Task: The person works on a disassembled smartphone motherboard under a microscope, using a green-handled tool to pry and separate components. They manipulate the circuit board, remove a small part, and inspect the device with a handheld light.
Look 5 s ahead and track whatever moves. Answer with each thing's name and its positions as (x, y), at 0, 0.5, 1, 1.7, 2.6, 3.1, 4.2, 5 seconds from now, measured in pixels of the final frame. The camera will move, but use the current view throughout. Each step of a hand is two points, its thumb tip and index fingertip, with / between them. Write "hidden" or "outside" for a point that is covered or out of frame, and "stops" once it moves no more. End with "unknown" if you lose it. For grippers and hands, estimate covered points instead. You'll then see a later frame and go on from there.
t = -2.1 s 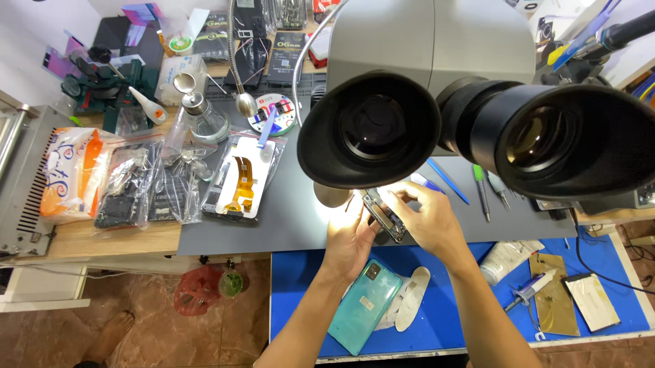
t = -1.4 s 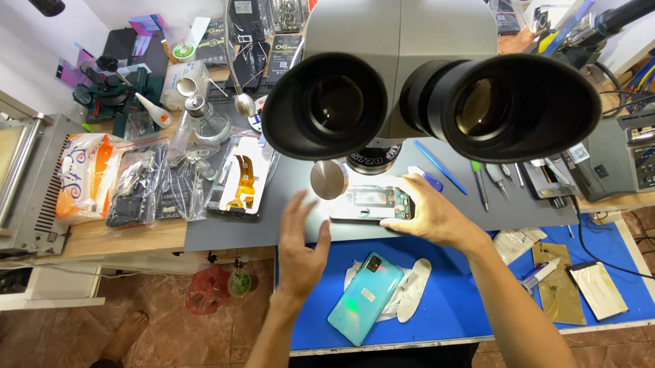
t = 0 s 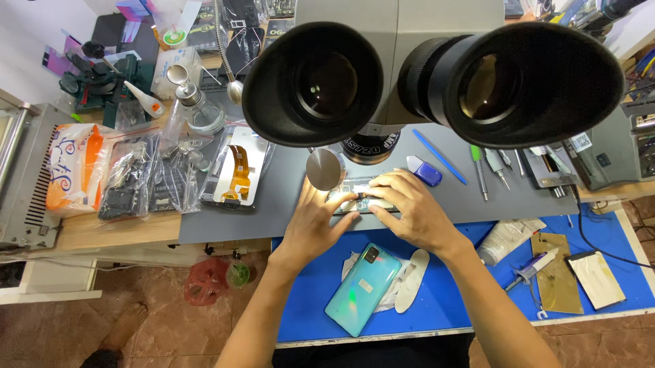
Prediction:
right hand: (367, 205)/(369, 194) (371, 211)/(374, 188) (373, 204)/(378, 173) (373, 205)/(377, 173) (375, 214)/(379, 178) (377, 216)/(381, 179) (376, 216)/(384, 182) (377, 207)/(385, 173)

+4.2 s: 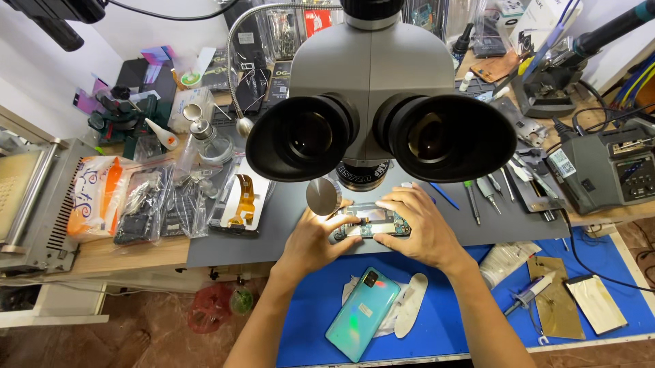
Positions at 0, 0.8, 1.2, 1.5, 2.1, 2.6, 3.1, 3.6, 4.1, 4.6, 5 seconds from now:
disassembled smartphone: (369, 222) (368, 214) (365, 209) (364, 205) (369, 209) (367, 207) (368, 204) (361, 206) stops
left hand: (353, 238)/(357, 224) (351, 231)/(354, 217) (352, 221)/(351, 206) (352, 216)/(349, 200) (355, 221)/(354, 202) stops
right hand: (373, 238)/(379, 205) (374, 229)/(381, 197) (369, 220)/(376, 191) (370, 216)/(375, 187) (373, 219)/(378, 189) (372, 214)/(375, 192) (374, 213)/(375, 194) (375, 213)/(367, 198) stops

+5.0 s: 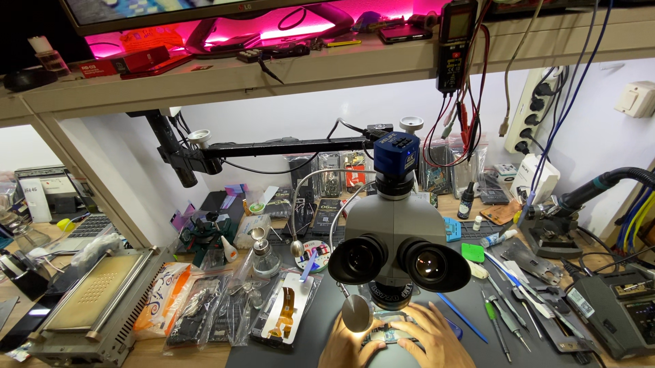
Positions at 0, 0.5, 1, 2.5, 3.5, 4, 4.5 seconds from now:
green-handled blade tool: (496, 328) (496, 328) (496, 328) (496, 328) (462, 343) (437, 356) (438, 356)
right hand: (401, 339)/(392, 323) (401, 341)/(391, 326) (403, 344)/(398, 329) (511, 311)/(515, 318) (459, 342)/(450, 339) (425, 346)/(421, 341) (431, 352)/(425, 343)

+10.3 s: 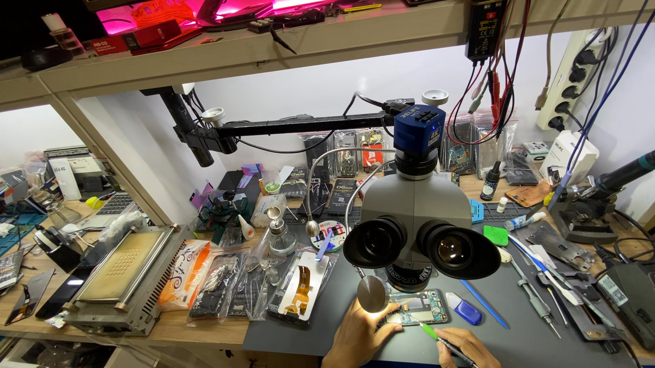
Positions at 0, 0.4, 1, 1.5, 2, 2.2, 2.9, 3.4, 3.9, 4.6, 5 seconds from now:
green-handled blade tool: (445, 342) (446, 343) (445, 342) (445, 342) (445, 342) (445, 342) (446, 343) (447, 344) (463, 345) hidden hidden
left hand: (400, 328)/(400, 305) (399, 328)/(399, 304) (400, 328)/(400, 305) (400, 328)/(399, 305) (400, 328)/(400, 305) (400, 328)/(400, 304) (400, 328)/(400, 304) (400, 329)/(400, 305) (401, 329)/(397, 301) (390, 332)/(373, 298) (396, 334)/(379, 300)
right hand: (440, 341)/(435, 329) (440, 341)/(434, 329) (441, 341)/(435, 330) (440, 341)/(435, 329) (440, 341)/(435, 329) (440, 340)/(435, 329) (440, 341)/(436, 330) (441, 341)/(436, 331) (458, 342)/(452, 334) (505, 300)/(507, 289) (422, 321)/(433, 289)

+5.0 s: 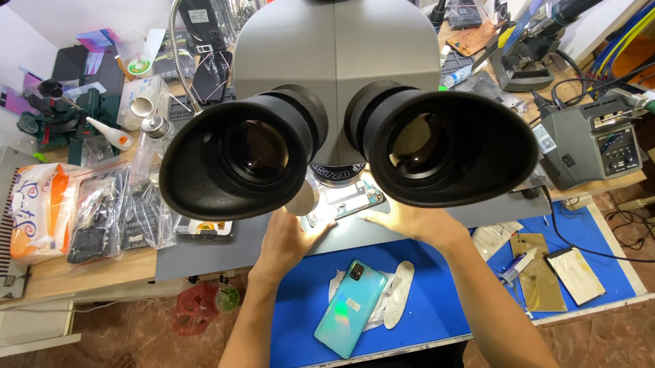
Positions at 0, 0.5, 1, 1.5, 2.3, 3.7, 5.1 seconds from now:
disassembled smartphone: (345, 199) (342, 205) (340, 227) (329, 229) (341, 235) (340, 229) (339, 208)
stereo microscope: (336, 80) (336, 80) (336, 80) (336, 80) (347, 83) outside (372, 5)
left hand: (332, 224)/(310, 193) (323, 217)/(307, 196) (328, 213)/(342, 188) (304, 215)/(325, 194) (311, 220)/(348, 206) (310, 211)/(343, 199) (306, 188)/(338, 177)
right hand: (359, 211)/(369, 172) (352, 221)/(358, 183) (335, 248)/(360, 208) (363, 177)/(372, 156) (399, 150)/(398, 136) (404, 28)/(400, 24) (248, 24)/(225, 23)

